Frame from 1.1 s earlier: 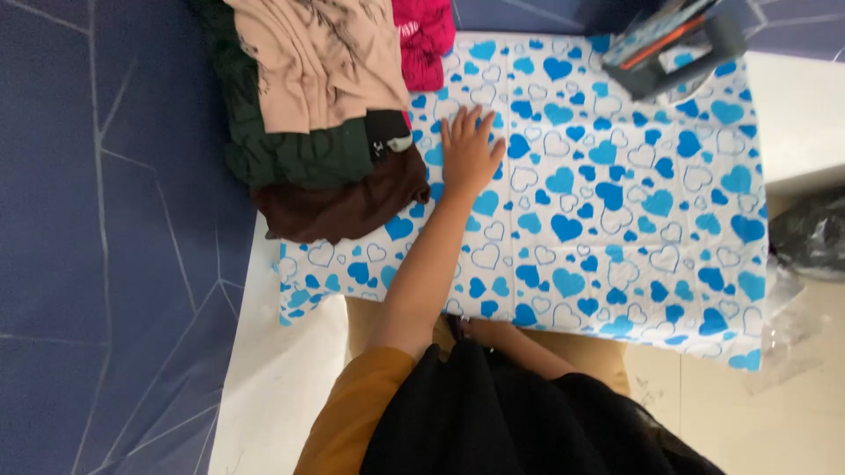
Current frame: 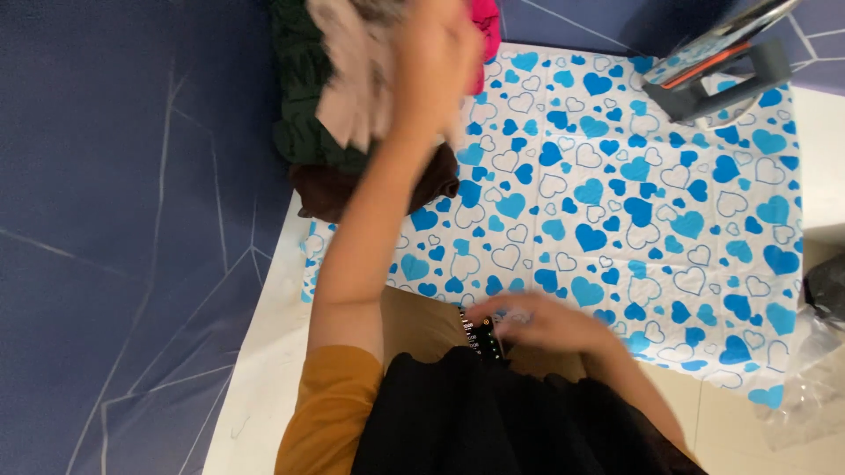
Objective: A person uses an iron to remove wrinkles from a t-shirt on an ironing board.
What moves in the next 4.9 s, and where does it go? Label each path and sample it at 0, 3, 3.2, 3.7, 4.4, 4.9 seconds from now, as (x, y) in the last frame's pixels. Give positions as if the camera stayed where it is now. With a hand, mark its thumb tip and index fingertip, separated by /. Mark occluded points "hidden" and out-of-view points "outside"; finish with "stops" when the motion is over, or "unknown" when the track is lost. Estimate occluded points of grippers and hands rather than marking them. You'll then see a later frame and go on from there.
pink music-print garment: (374, 69) (767, 140) (593, 169) (589, 183) (541, 180) (550, 190)
left hand: (459, 25)/(463, 42) (479, 21)/(506, 26) (418, 98)/(466, 74) (499, 239)/(513, 227) (576, 313)/(584, 286) (631, 323)/(602, 306)
right hand: (491, 328)/(466, 314) (844, 292)/(839, 273) (584, 296)/(582, 277) (635, 292)/(640, 271) (611, 212)/(633, 178) (626, 184)/(631, 164)

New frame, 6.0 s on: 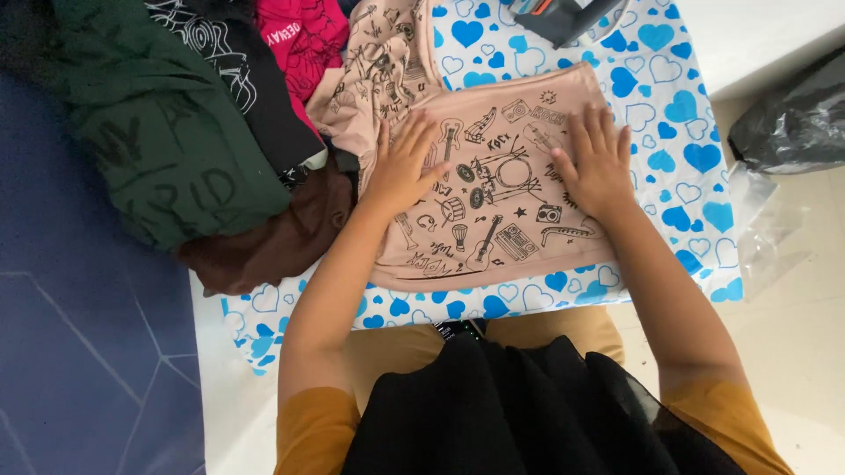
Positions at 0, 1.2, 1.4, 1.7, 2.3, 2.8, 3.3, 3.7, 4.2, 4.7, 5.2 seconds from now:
clothes iron: (568, 16) (587, 11) (560, 71) (521, 157) (505, 126) (494, 122) (505, 109) (581, 119) (492, 138) (493, 162) (525, 210)
left hand: (453, 164)/(439, 123) (490, 226)/(489, 165) (466, 186)/(467, 154) (421, 147)/(406, 106) (427, 154)/(389, 109) (429, 155)/(389, 110) (423, 150)/(388, 108) (390, 135)/(386, 106) (373, 147)/(385, 107) (381, 137)/(385, 108) (383, 138)/(386, 108)
right hand: (550, 150)/(570, 114) outside unknown

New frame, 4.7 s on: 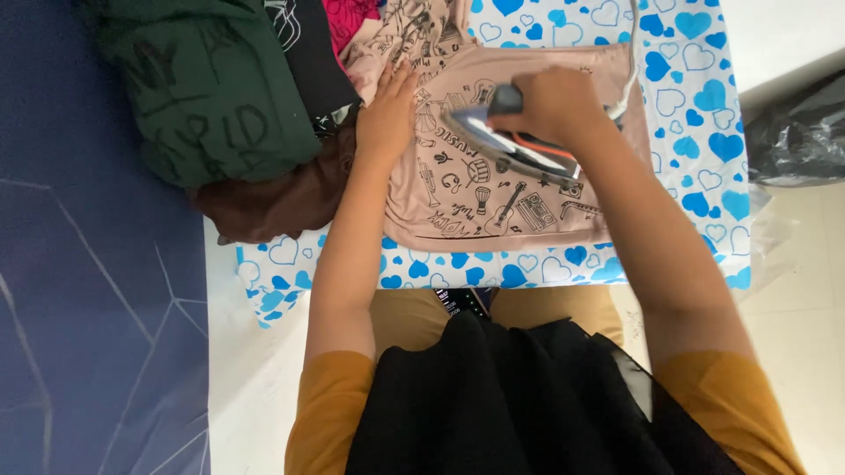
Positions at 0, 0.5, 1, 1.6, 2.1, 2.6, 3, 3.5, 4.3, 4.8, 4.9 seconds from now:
clothes iron: (522, 135) (552, 182) (534, 191) (580, 184) (595, 96) (605, 91) (562, 150) (610, 169) (493, 128) stops
left hand: (412, 99)/(418, 70) (414, 100)/(420, 71) (414, 100)/(421, 70) (414, 101)/(420, 72) (413, 102)/(420, 69) (416, 100)/(423, 67) (416, 99)/(423, 67) (414, 101)/(422, 67) (385, 138)/(364, 124) (366, 142)/(358, 143) (362, 144)/(361, 138)
right hand: (489, 119)/(526, 105) (523, 179)/(542, 160) (509, 197)/(534, 178) (559, 173)/(601, 163) (570, 78)/(608, 51) (581, 83)/(614, 65) (532, 145)/(567, 128) (585, 147)/(638, 144) (464, 124)/(497, 103) (464, 130)/(500, 107) (461, 120)/(500, 96)

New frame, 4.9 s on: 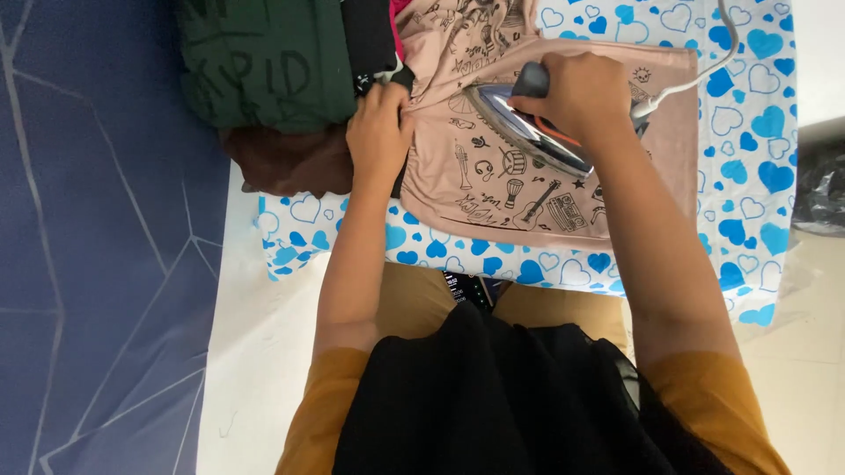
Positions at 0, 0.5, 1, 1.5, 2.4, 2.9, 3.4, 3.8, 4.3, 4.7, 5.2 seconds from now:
clothes iron: (539, 123) (506, 138) (594, 196) (526, 183) (575, 198) (478, 193) (523, 207) (612, 181) (536, 136) (646, 120) (570, 96)
left hand: (401, 115)/(402, 109) (408, 113)/(411, 99) (411, 171)/(386, 163) (382, 175)/(371, 184) (378, 180)/(375, 177) (375, 185)/(373, 158) (377, 188)/(380, 164) (375, 187)/(370, 149) (377, 188)/(372, 151) (380, 185)/(378, 160) (382, 178)/(375, 159)
right hand: (507, 106)/(552, 88) (476, 126)/(514, 111) (575, 196)/(607, 188) (504, 189)/(526, 158) (553, 192)/(598, 182) (455, 205)/(468, 176) (499, 228)/(510, 200) (591, 165)/(636, 161) (500, 115)/(546, 103) (627, 85)/(680, 93) (545, 71)/(593, 56)

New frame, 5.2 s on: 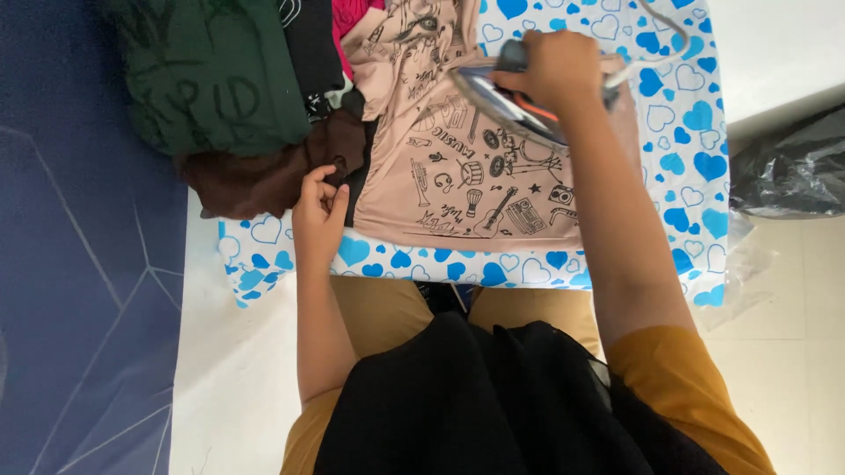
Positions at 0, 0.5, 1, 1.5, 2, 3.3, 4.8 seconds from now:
clothes iron: (518, 98) (618, 96) (552, 95) (565, 88) (576, 131) (564, 156) (621, 169)
right hand: (491, 77)/(534, 60) (592, 68)/(639, 65) (522, 69)/(567, 61) (538, 67)/(589, 60) (551, 112)/(589, 108) (542, 135)/(587, 127) (608, 137)/(661, 143)

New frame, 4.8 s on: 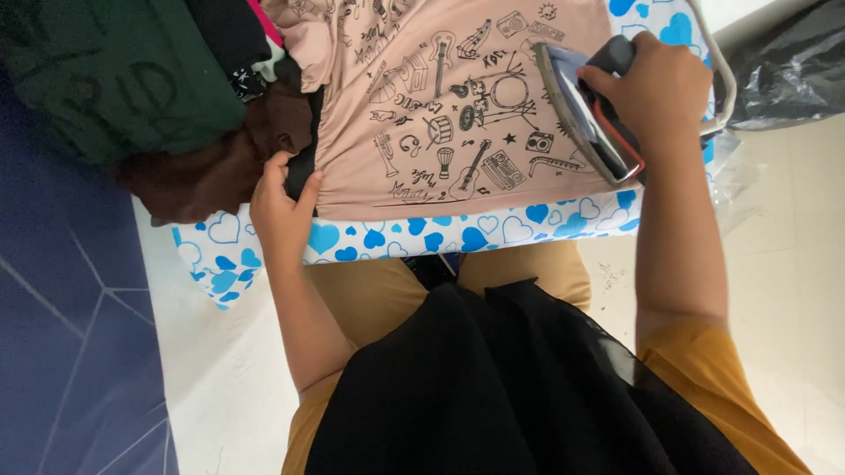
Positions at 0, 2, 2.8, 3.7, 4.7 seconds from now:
clothes iron: (597, 106) hidden (601, 46) (585, 110) (457, 86)
left hand: (315, 174)/(291, 155) (314, 168)/(286, 150) (311, 169)/(291, 149) (308, 171)/(283, 154) (350, 114)/(328, 51)

